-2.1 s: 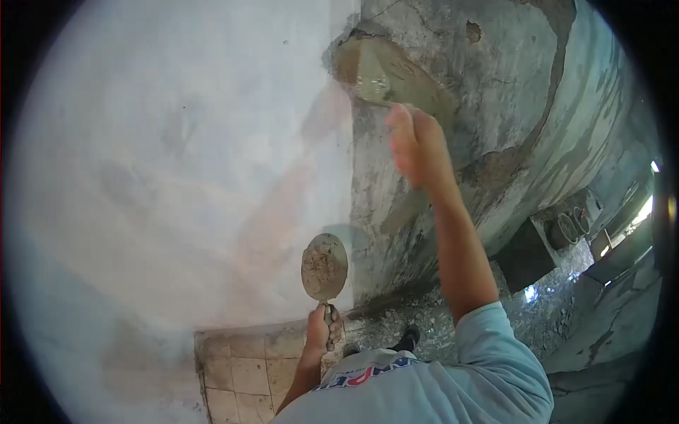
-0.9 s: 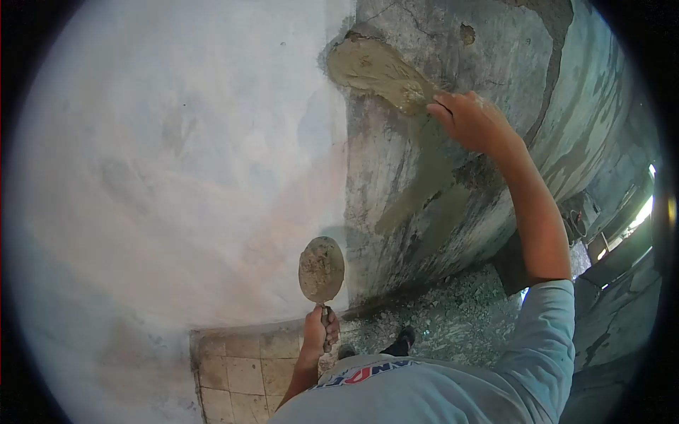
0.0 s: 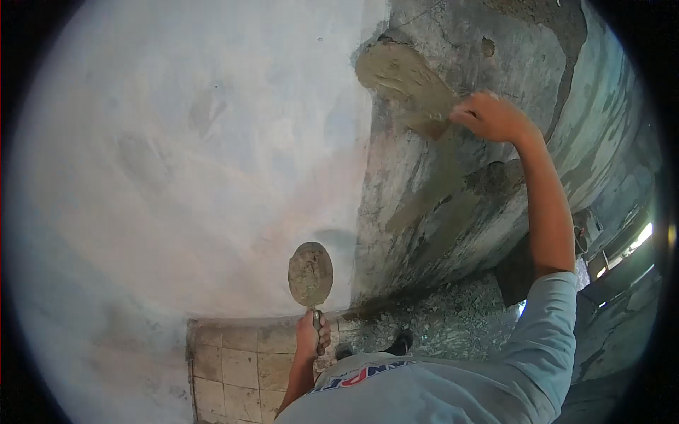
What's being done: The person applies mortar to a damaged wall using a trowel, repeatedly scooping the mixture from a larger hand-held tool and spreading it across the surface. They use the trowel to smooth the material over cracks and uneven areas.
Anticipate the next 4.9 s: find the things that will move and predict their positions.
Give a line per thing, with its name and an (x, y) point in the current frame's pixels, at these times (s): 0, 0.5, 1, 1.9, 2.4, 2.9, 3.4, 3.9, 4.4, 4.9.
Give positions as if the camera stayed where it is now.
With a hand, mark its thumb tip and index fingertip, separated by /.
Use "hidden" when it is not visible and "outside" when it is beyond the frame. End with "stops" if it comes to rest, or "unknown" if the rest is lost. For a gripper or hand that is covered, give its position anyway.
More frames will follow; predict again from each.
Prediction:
pointed trowel with wooden handle: (433, 126) (407, 84) (405, 105) (435, 133) (419, 79) (426, 92) (444, 114) (447, 166) (394, 260) (385, 274)
large oval-bladed mortar trowel: (311, 277) (323, 270) (325, 270) (333, 272) (337, 265) (333, 263) (331, 263) (336, 269) (346, 269) (349, 271)
left hand: (309, 307)/(321, 323) (319, 300)/(329, 317) (320, 299)/(331, 316) (326, 301)/(335, 318) (332, 294)/(340, 311) (327, 292)/(335, 308) (326, 290)/(336, 308) (331, 296)/(340, 313) (336, 300)/(342, 318) (331, 304)/(339, 316)
right hand: (457, 114)/(457, 113) (424, 117)/(428, 106) (421, 142)/(426, 131) (438, 161)/(437, 162) (427, 106)/(435, 105) (434, 115)/(438, 122) (451, 142)/(452, 143) (453, 190)/(447, 191) (418, 273)/(418, 264) (404, 277)/(402, 270)

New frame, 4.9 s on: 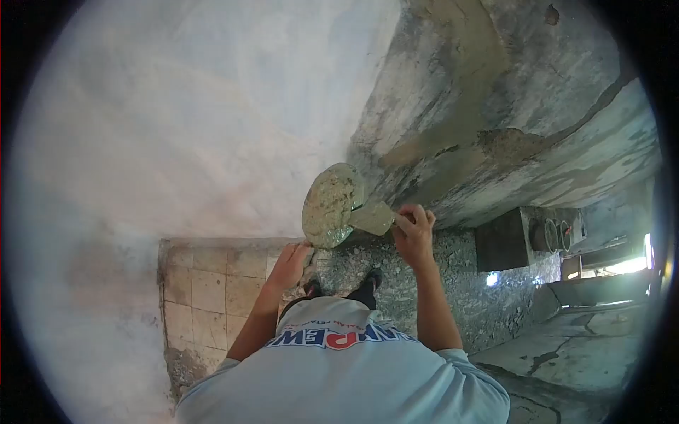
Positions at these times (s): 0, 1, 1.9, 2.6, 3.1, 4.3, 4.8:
pointed trowel with wooden handle: (373, 218) (376, 214) (487, 53) outside outside (453, 8) outside
large oval-bladed mortar trowel: (332, 208) (331, 203) (336, 204) (317, 200) (323, 200) (319, 195) (323, 203)
left hand: (307, 244)/(314, 258) (307, 236)/(312, 256) (317, 237)/(319, 258) (302, 232)/(307, 256) (306, 231)/(312, 254) (303, 226)/(307, 250) (305, 231)/(310, 255)
right hand: (394, 226)/(394, 218) (399, 211)/(395, 205) (484, 96)/(487, 89) (494, 35)/(480, 49) (456, 18)/(429, 29) (474, 43)/(449, 61) (455, 15)/(431, 31)

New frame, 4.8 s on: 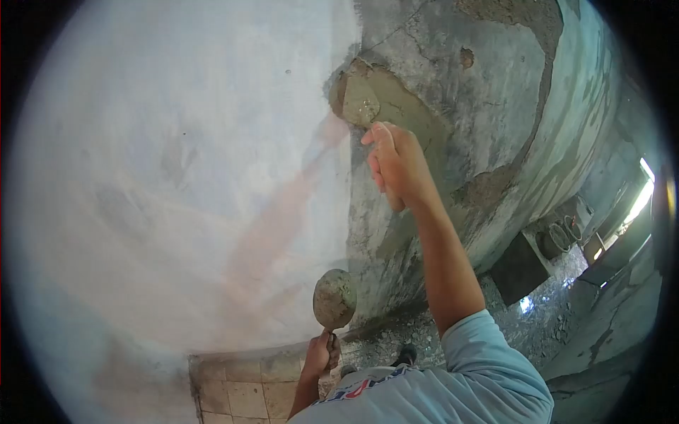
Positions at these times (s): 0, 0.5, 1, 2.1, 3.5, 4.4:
pointed trowel with wooden handle: (361, 102) (379, 109) (396, 104) (405, 176) (386, 274) (392, 96)
large oval-bladed mortar trowel: (334, 301) (334, 298) (336, 300) (332, 301) (361, 303) (353, 271)
left hand: (325, 327)/(334, 346) (325, 325)/(334, 344) (328, 327)/(335, 345) (323, 331)/(332, 347) (343, 335)/(352, 348) (345, 302)/(354, 320)
right hand: (380, 129)/(369, 147) (392, 138)/(401, 140) (411, 128)/(409, 137) (421, 200)/(412, 212) (403, 284)/(400, 277) (415, 117)/(407, 130)

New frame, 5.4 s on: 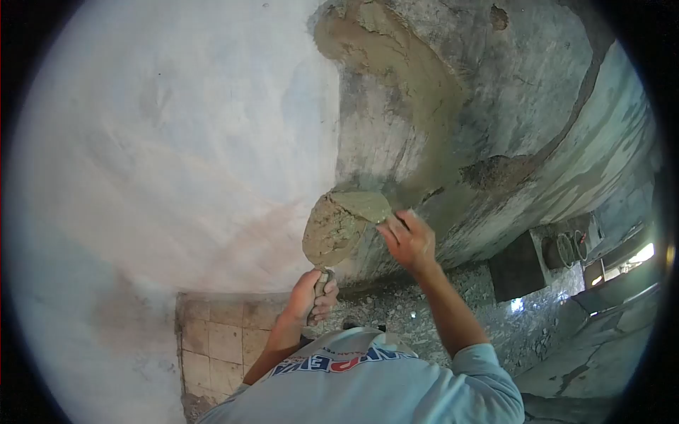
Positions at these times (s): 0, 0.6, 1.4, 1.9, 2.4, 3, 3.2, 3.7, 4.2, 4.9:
pointed trowel with wooden handle: (367, 207) (410, 74) (477, 43) (389, 13) outside (381, 25) (405, 36) (435, 58) (398, 56) (354, 202)
large oval-bladed mortar trowel: (332, 230) (309, 233) (313, 238) (313, 242) (303, 236) (306, 241) (310, 243) (317, 239) (314, 237) (303, 231)
left hand: (319, 265)/(326, 289) (301, 273)/(312, 294) (304, 276)/(313, 298) (305, 279)/(312, 300) (299, 274)/(310, 295) (300, 278)/(310, 297) (303, 279)/(312, 297) (306, 277)/(315, 299) (303, 277)/(313, 300) (294, 275)/(305, 298)
right hand: (383, 228)/(390, 219) (425, 124)/(419, 119) (500, 81)/(503, 73) (437, 34)/(447, 24) outside (428, 45)/(432, 39) (446, 61)/(449, 54) (467, 104)/(468, 88) (410, 103)/(418, 78) (378, 227)/(381, 216)

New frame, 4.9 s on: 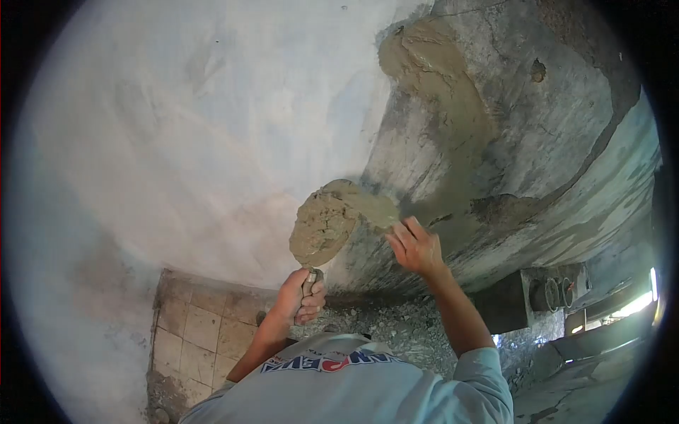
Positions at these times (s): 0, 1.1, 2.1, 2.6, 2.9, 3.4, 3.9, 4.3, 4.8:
pointed trowel with wooden handle: (376, 209) (410, 71) (390, 89) (438, 34) (426, 69) (393, 74) (412, 72) (450, 47) (482, 17)
large oval-bladed mortar trowel: (324, 226) (310, 238) (330, 240) (323, 239) (322, 238) (327, 239) (324, 239) stops
right hand: (393, 236)/(397, 226) (407, 102)/(386, 102) (411, 121)/(401, 134) (441, 69)/(447, 77) (435, 102)/(430, 118) (396, 108)/(402, 119) (429, 113)/(441, 108) (478, 78)/(480, 66) (500, 40)/(497, 37)

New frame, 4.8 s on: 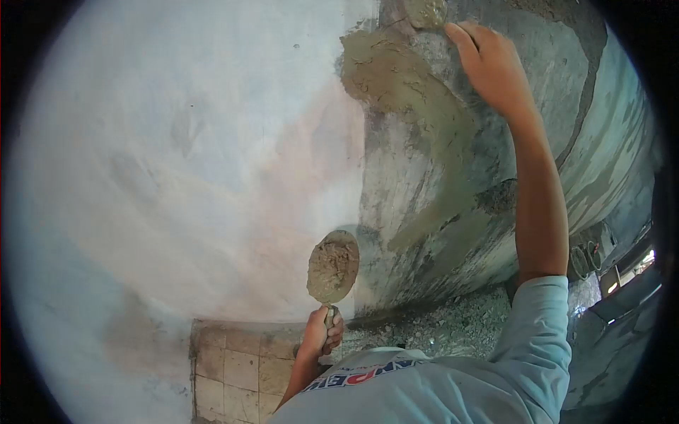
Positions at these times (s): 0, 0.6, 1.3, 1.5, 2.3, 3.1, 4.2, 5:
pointed trowel with wooden handle: (426, 13) (384, 113) (447, 101) (457, 127) (383, 266) (382, 240) (319, 279) (363, 274)
large oval-bladed mortar trowel: (333, 269) (347, 270) (351, 269) (355, 267) (337, 272) (335, 267) (343, 287) (318, 265)
left hand: (325, 303)/(335, 321) (336, 302)/(344, 321) (340, 301)/(347, 319) (342, 300)/(348, 318) (326, 301)/(337, 316) (326, 300)/(334, 316) (322, 310)/(325, 331) (318, 296)/(332, 310)
right hand: (451, 31)/(449, 27) (414, 133)/(424, 127) (456, 128)/(468, 136) (462, 152)/(472, 161) (390, 293)/(386, 278) (405, 261)/(400, 257) (338, 262)/(332, 258) (379, 284)/(380, 273)

